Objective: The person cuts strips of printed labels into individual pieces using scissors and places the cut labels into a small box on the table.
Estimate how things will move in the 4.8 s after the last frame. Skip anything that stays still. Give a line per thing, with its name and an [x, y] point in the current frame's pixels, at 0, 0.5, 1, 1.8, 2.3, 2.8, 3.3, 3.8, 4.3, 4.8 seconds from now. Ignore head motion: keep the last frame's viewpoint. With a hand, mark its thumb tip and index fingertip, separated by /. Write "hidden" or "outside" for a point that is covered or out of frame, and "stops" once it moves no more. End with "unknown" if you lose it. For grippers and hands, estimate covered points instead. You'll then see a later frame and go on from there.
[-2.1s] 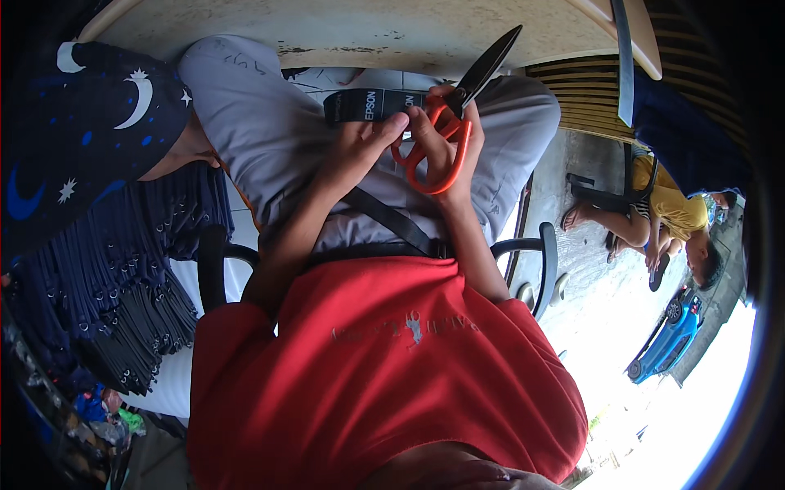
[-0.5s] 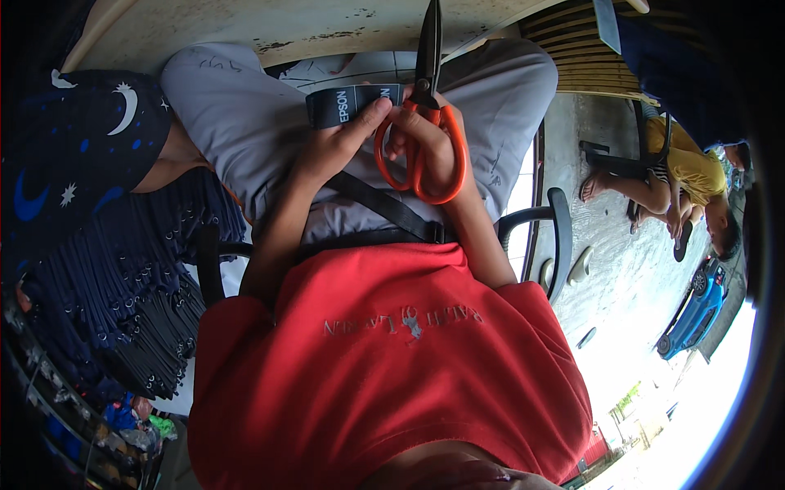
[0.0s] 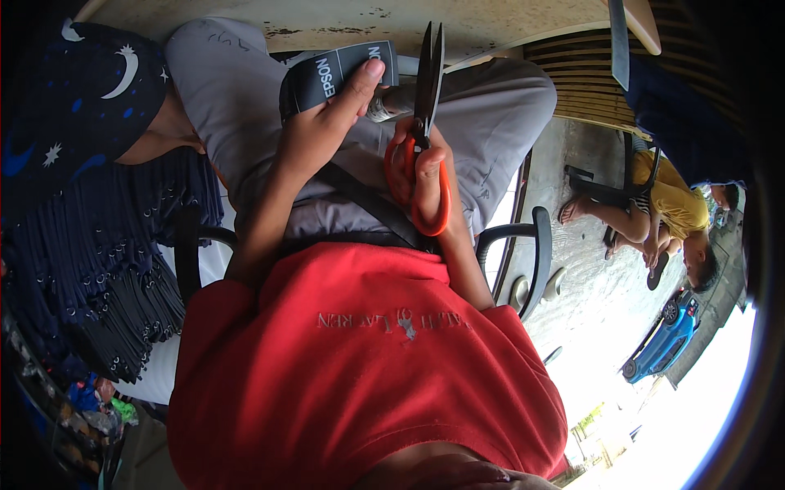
orange-handled scissors: [421, 135] [414, 139] [409, 138] [409, 136] [405, 137] stops
left hand: [379, 63]/[373, 92] [381, 56]/[378, 86] [388, 65]/[382, 83] [395, 71]/[389, 87] [393, 72]/[387, 84] [394, 72]/[390, 84] [394, 71]/[389, 85] [393, 73]/[388, 84] stops
right hand: [436, 149]/[400, 148] [402, 145]/[393, 152] [396, 147]/[389, 151] [396, 145]/[388, 149] [390, 146]/[388, 154] [393, 144]/[386, 152] [394, 138]/[387, 153] stops

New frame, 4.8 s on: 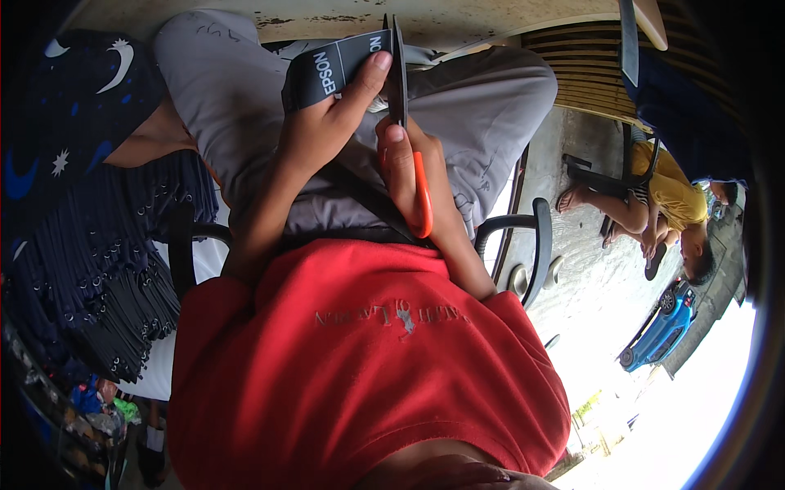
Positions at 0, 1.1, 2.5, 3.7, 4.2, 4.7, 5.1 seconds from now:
orange-handled scissors: [400, 125] [399, 123] [439, 109] [412, 114] [435, 3] outside [428, 9]
black EPSON label strip: [332, 69] [330, 67] [339, 104] [316, 49] hidden hidden hidden
left hand: [384, 61]/[380, 75] [387, 59]/[375, 80] [397, 107]/[388, 122] [323, 28]/[330, 61] unknown
right hand: [388, 129]/[382, 136] [388, 124]/[386, 146] [411, 107]/[406, 106] [408, 129]/[391, 132] [441, 10]/[390, 31] outside/[387, 28] [399, 13]/[397, 39]

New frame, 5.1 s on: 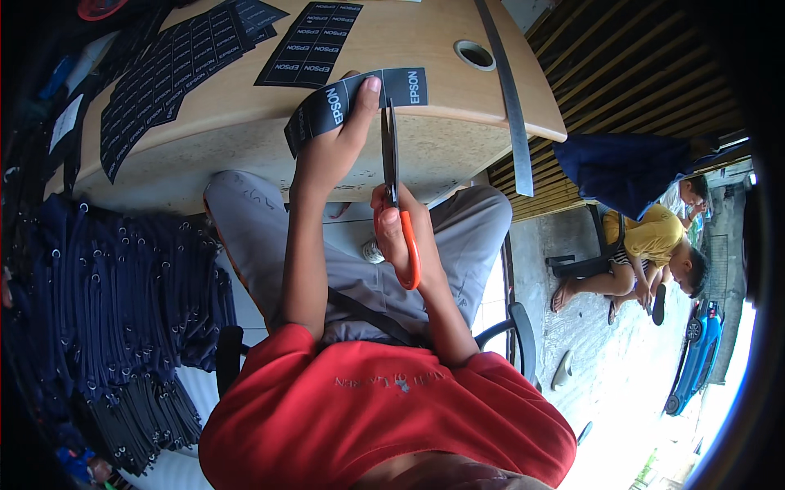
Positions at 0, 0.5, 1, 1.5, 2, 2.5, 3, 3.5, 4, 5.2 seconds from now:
orange-handled scissors: [394, 197] [416, 196] [421, 203] [424, 205] [425, 205] stops
black EPSON label strip: [347, 98] [380, 109] [385, 115] [388, 117] [389, 117] [390, 118] [392, 119] [392, 119] [386, 121] [374, 128]
left hand: [376, 84]/[372, 109] [411, 99]/[401, 123] [418, 101]/[406, 125] [423, 103]/[409, 127] [425, 103]/[409, 126] [429, 104]/[411, 127] [430, 106]/[411, 124] [434, 109]/[418, 126] [431, 109]/[416, 131] [428, 108]/[412, 136]
right hand: [378, 208]/[381, 216] [403, 210]/[398, 215] [410, 218]/[401, 219] [410, 222]/[404, 222] [410, 223]/[405, 224] [417, 221]/[408, 226] [432, 217]/[405, 222] [440, 213]/[407, 224] [437, 207]/[408, 229] [433, 211]/[409, 235]

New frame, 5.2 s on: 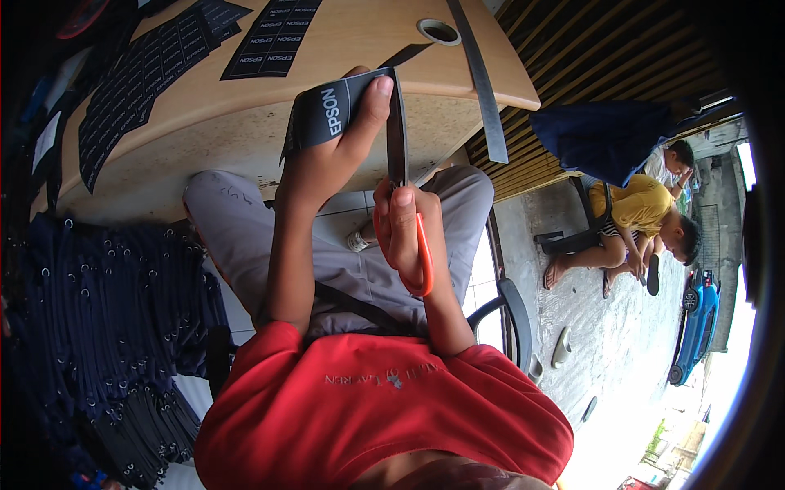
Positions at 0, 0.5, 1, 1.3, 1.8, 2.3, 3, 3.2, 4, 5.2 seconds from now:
orange-handled scissors: [401, 184] [412, 188] [401, 200] [399, 208] [410, 204] [416, 199] [424, 190] [428, 185] [420, 177] [401, 156]
black EPSON label strip: [336, 108] [325, 104] [312, 99] [317, 99] [333, 113] [351, 117] [369, 131] [375, 133] [373, 126] [329, 98]
left hand: [388, 81]/[375, 112] [375, 82]/[367, 115] [369, 79]/[360, 120] [368, 87]/[359, 121] [391, 100]/[365, 121] [404, 106]/[403, 109] [430, 127]/[427, 122] [435, 128]/[435, 126] [387, 109]/[433, 74] [349, 65]/[409, 55]
right hand: [403, 186]/[384, 215] [434, 201]/[389, 206] [422, 226]/[382, 220] [426, 233]/[382, 229] [431, 217]/[388, 224] [432, 205]/[394, 223] [413, 194]/[397, 210] [417, 191]/[393, 193] [407, 182]/[392, 203] [382, 158]/[376, 167]

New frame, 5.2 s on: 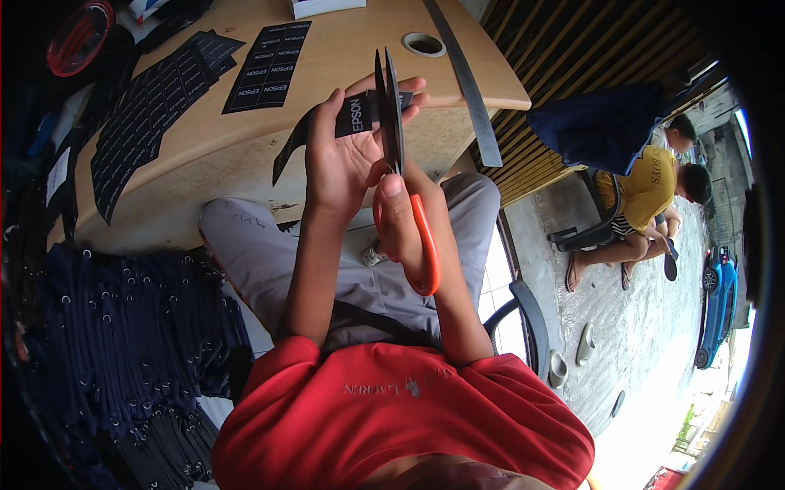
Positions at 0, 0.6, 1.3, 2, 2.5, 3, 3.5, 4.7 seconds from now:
orange-handled scissors: [395, 171] [373, 91] outside [341, 111] [411, 108] [431, 131] [356, 208] [357, 202]
black EPSON label strip: [324, 124] [263, 130] [233, 145] [252, 147] [307, 128] [282, 131] [273, 127] [293, 134]
single black EPSON label: [402, 100] [334, 100] hidden hidden hidden hidden hidden hidden
left hand: [337, 91]/[393, 74] [270, 91]/[323, 63] [236, 111]/[264, 89] [237, 104]/[276, 57] [292, 97]/[336, 73] [286, 98]/[306, 118] [263, 97]/[292, 123] [298, 96]/[314, 125]
right hand: [376, 176]/[374, 184] [351, 103]/[349, 100] outside [303, 118]/[310, 124] [377, 114]/[371, 122] [402, 123]/[391, 147] [350, 223]/[346, 223] [337, 212]/[349, 222]

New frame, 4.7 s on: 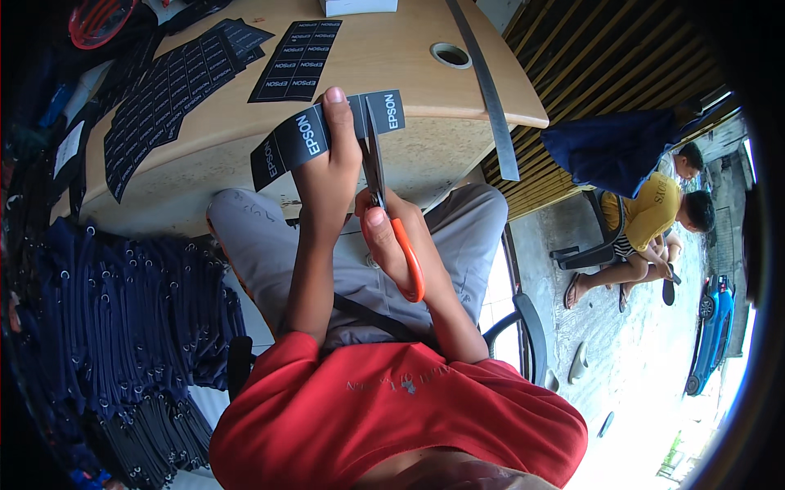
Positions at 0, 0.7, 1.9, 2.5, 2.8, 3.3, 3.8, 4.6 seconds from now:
orange-handled scissors: [379, 202] [415, 190] [412, 208] [415, 210] [417, 209] [418, 206] [418, 204] [415, 200]
black EPSON label strip: [324, 129] [359, 137] [343, 149] [349, 151] [347, 152] [348, 152] [347, 152] [338, 153]
left hand: [333, 92]/[344, 122] [400, 121]/[391, 144] [398, 131]/[383, 141] [401, 134]/[386, 147] [401, 136]/[384, 149] [404, 138]/[390, 145] [403, 136]/[391, 137] [397, 136]/[383, 135]
right hand: [360, 210]/[368, 222] [405, 196]/[394, 210] [421, 225]/[394, 223] [414, 222]/[399, 225] [414, 215]/[401, 229] [416, 208]/[402, 231] [414, 203]/[403, 232] [403, 200]/[406, 236]

